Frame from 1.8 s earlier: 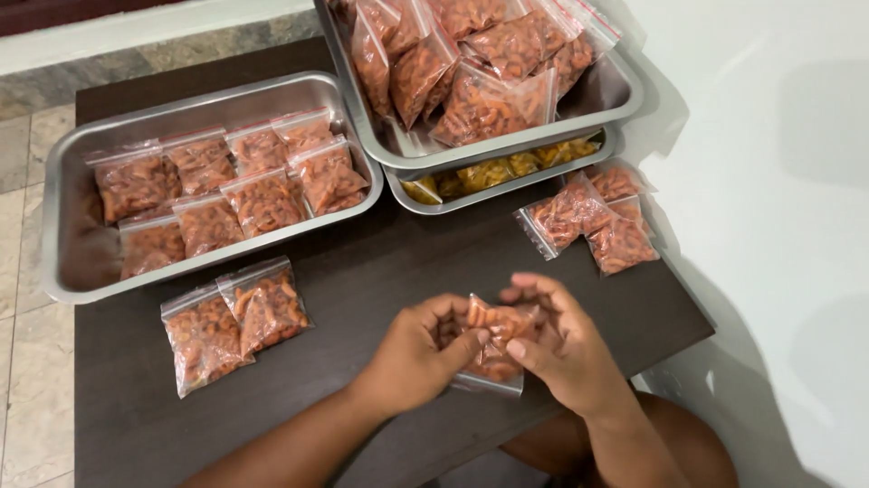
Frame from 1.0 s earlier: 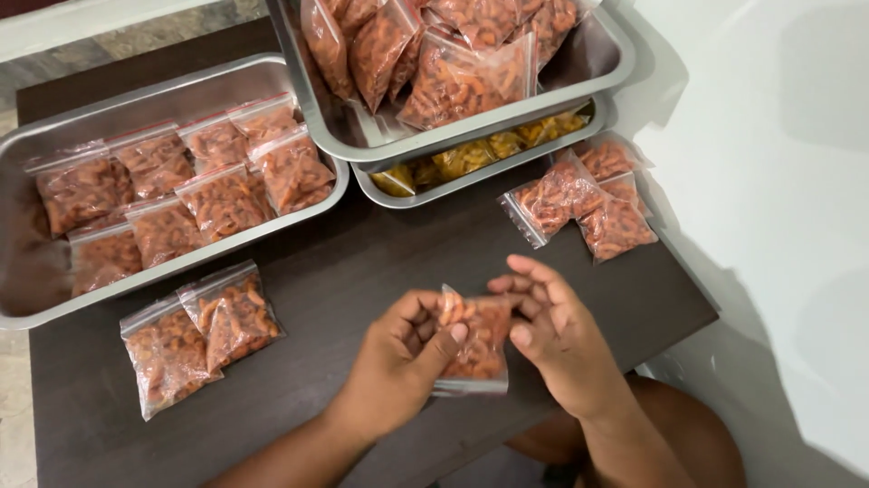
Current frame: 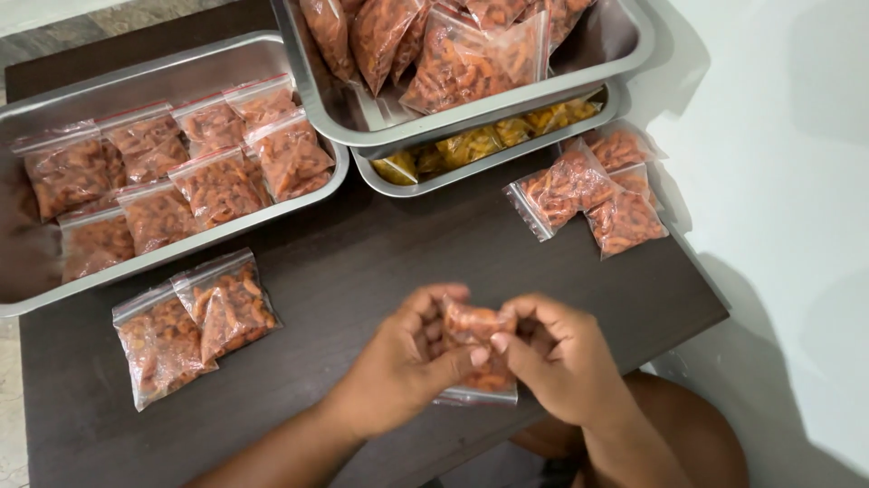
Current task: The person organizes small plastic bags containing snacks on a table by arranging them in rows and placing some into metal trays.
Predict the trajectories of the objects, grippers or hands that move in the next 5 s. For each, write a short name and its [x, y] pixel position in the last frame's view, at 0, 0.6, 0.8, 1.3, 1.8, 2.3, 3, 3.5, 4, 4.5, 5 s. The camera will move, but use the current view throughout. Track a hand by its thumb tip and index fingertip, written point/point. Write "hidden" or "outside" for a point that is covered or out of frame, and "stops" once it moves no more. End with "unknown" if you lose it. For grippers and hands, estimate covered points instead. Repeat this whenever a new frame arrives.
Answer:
small zip bag of orange snacks: [479, 352] [479, 358] [475, 363] [483, 377] [483, 326] [476, 328] [496, 341] [485, 324] [497, 329] [484, 327] [484, 342]
left hand: [481, 355]/[467, 295] [472, 341]/[471, 329] [472, 345]/[467, 331] [481, 354]/[485, 324] [476, 350]/[474, 323] [466, 347]/[468, 320] [478, 356]/[478, 325] [476, 353]/[474, 297] [477, 353]/[477, 313] stops
right hand: [493, 341]/[501, 339] [500, 340]/[508, 322] [504, 330]/[511, 332] [502, 336]/[510, 319] [534, 315]/[551, 274] [542, 344]/[546, 246] [525, 318]/[519, 276] [521, 337]/[510, 271] [507, 332]/[507, 292] [499, 336]/[515, 275] [500, 340]/[500, 316]

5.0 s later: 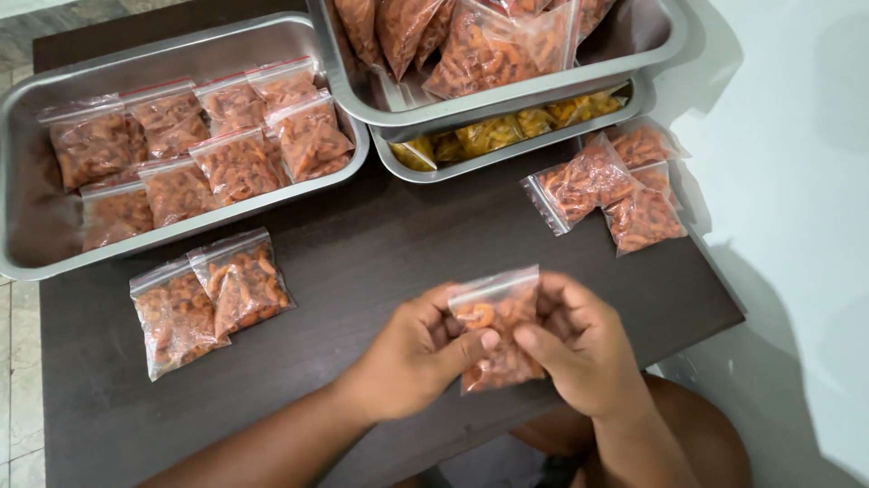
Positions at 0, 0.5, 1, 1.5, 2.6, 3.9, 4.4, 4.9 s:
small zip bag of orange snacks: [498, 331] [503, 341] [502, 327] [505, 331] [494, 324] [530, 329] [524, 320] [508, 293]
left hand: [493, 340]/[495, 308] [496, 347]/[509, 306] [493, 339]/[494, 305] [490, 335]/[494, 295] [488, 322]/[496, 299] [501, 346]/[502, 323] [494, 337]/[496, 314] [490, 327]/[474, 303]
right hand: [515, 329]/[516, 306] [531, 358]/[520, 290] [517, 333]/[507, 299] [514, 331]/[508, 293] [510, 323]/[511, 281] [535, 344]/[527, 286] [557, 324]/[548, 252] [535, 306]/[547, 238]

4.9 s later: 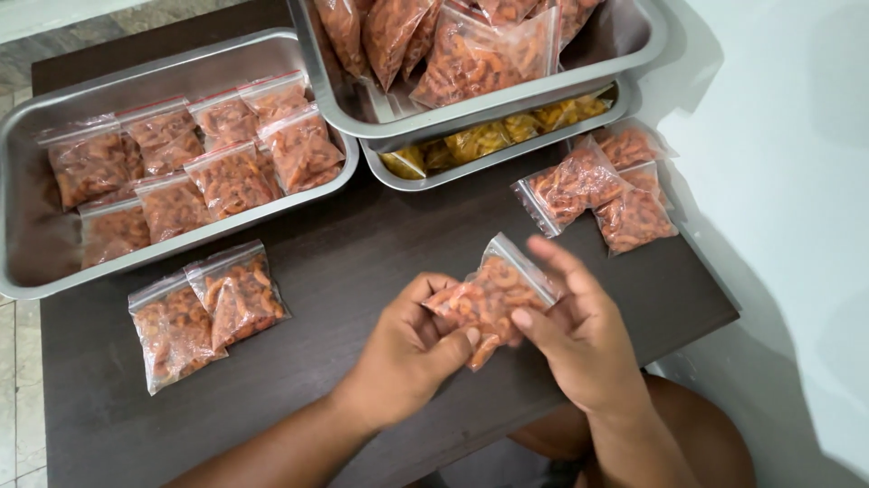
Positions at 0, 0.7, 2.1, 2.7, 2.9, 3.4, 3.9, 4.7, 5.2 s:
small zip bag of orange snacks: [494, 298] [384, 251] [292, 267] stops
small zip bag of orange snacks: [634, 218] [634, 218] [631, 248] [517, 311] [493, 311] [499, 355] [507, 346] [503, 315] [505, 350]
left hand: [480, 332]/[464, 308] [433, 324]/[425, 273] [509, 394]/[504, 326] [494, 357]/[488, 313] [486, 343]/[476, 333] [491, 364]/[491, 336] [487, 364]/[483, 306] [477, 335]/[473, 307] [481, 343]/[477, 335]
right hand: [524, 310]/[536, 242] [533, 298]/[537, 245] [620, 299]/[646, 317] [520, 332]/[518, 282] [529, 329]/[528, 272] [521, 339]/[525, 339] [508, 351]/[508, 326] [504, 361]/[495, 300] [503, 364]/[506, 308]

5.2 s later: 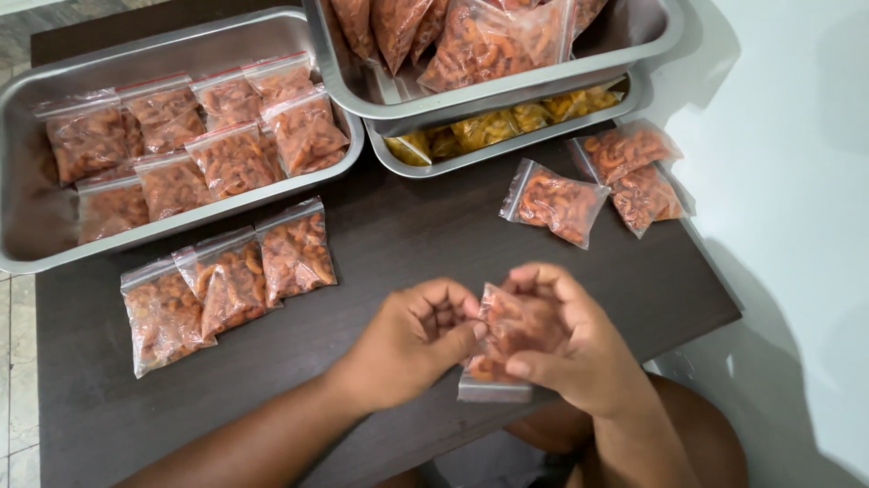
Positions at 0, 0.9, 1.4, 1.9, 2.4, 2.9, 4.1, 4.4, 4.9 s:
small zip bag of orange snacks: [509, 342] [488, 362] [493, 344] [496, 349] [493, 340] [496, 318] [515, 308] [480, 308] [491, 312]
left hand: [485, 334]/[482, 325] [488, 341]/[485, 320] [487, 343]/[487, 318] [490, 341]/[492, 315] [494, 356]/[488, 292] [489, 337]/[491, 287] [471, 310]/[450, 270] [505, 362]/[488, 294] [479, 324]/[476, 267]
right hand: [507, 356]/[511, 300] [504, 348]/[502, 324] [510, 345]/[511, 311] [506, 350]/[510, 302] [519, 326]/[532, 315] [511, 341]/[510, 287] [523, 321]/[541, 295] [525, 344]/[507, 312] [513, 347]/[501, 316]

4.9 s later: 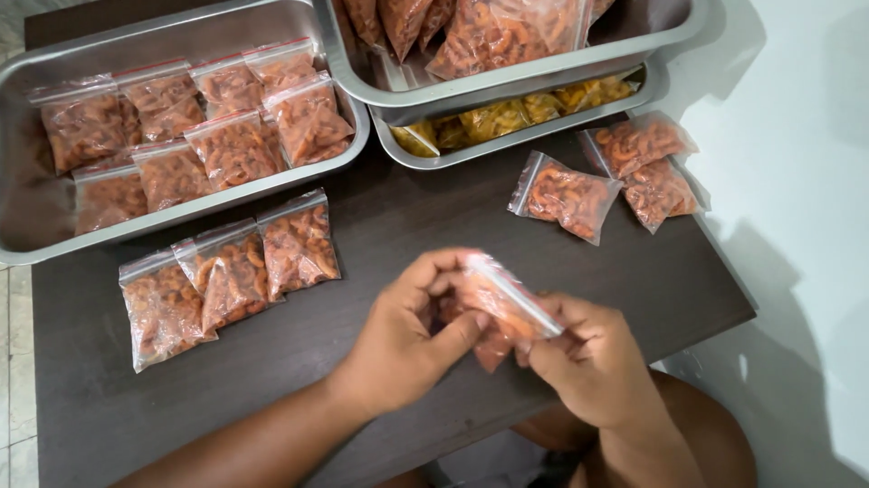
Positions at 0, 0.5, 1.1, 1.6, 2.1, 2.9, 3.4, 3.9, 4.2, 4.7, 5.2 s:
small zip bag of orange snacks: [500, 309] [514, 328] [517, 324] [513, 340] [510, 327] [514, 299] [522, 314] [514, 320] [516, 326] [439, 242] [381, 217]
left hand: [487, 322]/[484, 263] [503, 353]/[490, 267] [493, 339]/[493, 288] [493, 334]/[488, 263] [499, 338]/[497, 285] [494, 330]/[495, 281] [500, 342]/[500, 309] [499, 345]/[502, 307] [493, 335]/[490, 305] [453, 303]/[461, 286] [480, 321]/[450, 237]
right hand: [522, 346]/[509, 313] [520, 346]/[518, 326] [539, 339]/[535, 276] [521, 338]/[523, 271] [518, 336]/[517, 302] [533, 333]/[531, 286] [542, 338]/[530, 260] [533, 324]/[544, 262] [537, 332]/[557, 266] [572, 316]/[558, 253] [563, 309]/[556, 276]

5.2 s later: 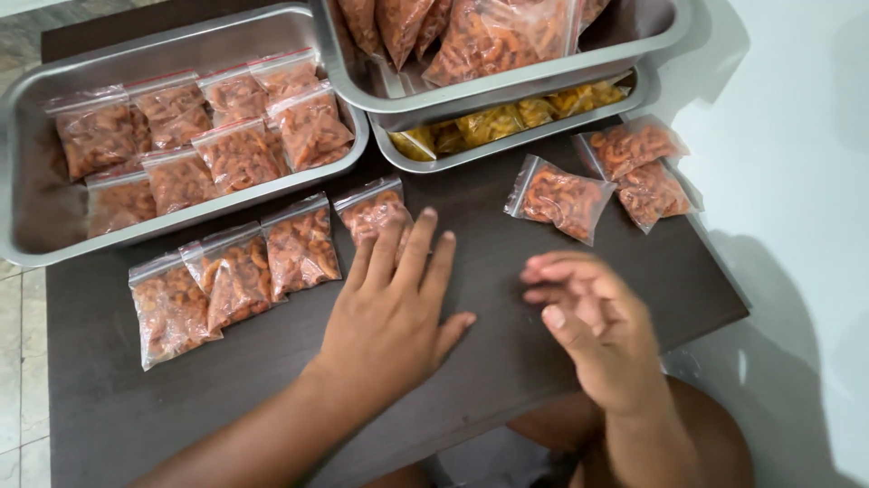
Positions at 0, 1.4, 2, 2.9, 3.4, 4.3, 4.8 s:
small zip bag of orange snacks: [375, 217] [337, 233] stops
small zip bag of orange snacks: [630, 146] [531, 319] [496, 318] [507, 317] [502, 320] [490, 305] [497, 325]
left hand: [474, 318]/[444, 236] [482, 309]/[480, 309] [480, 333]/[477, 310] [484, 321]/[479, 278] [483, 323]/[472, 269] [479, 322]/[462, 252] [482, 315]/[489, 291]
right hand: [553, 305]/[547, 273] [518, 345]/[533, 252] [519, 328]/[514, 295] [522, 333]/[533, 330] [508, 339]/[521, 311] [510, 337]/[514, 306] [516, 328]/[509, 285]

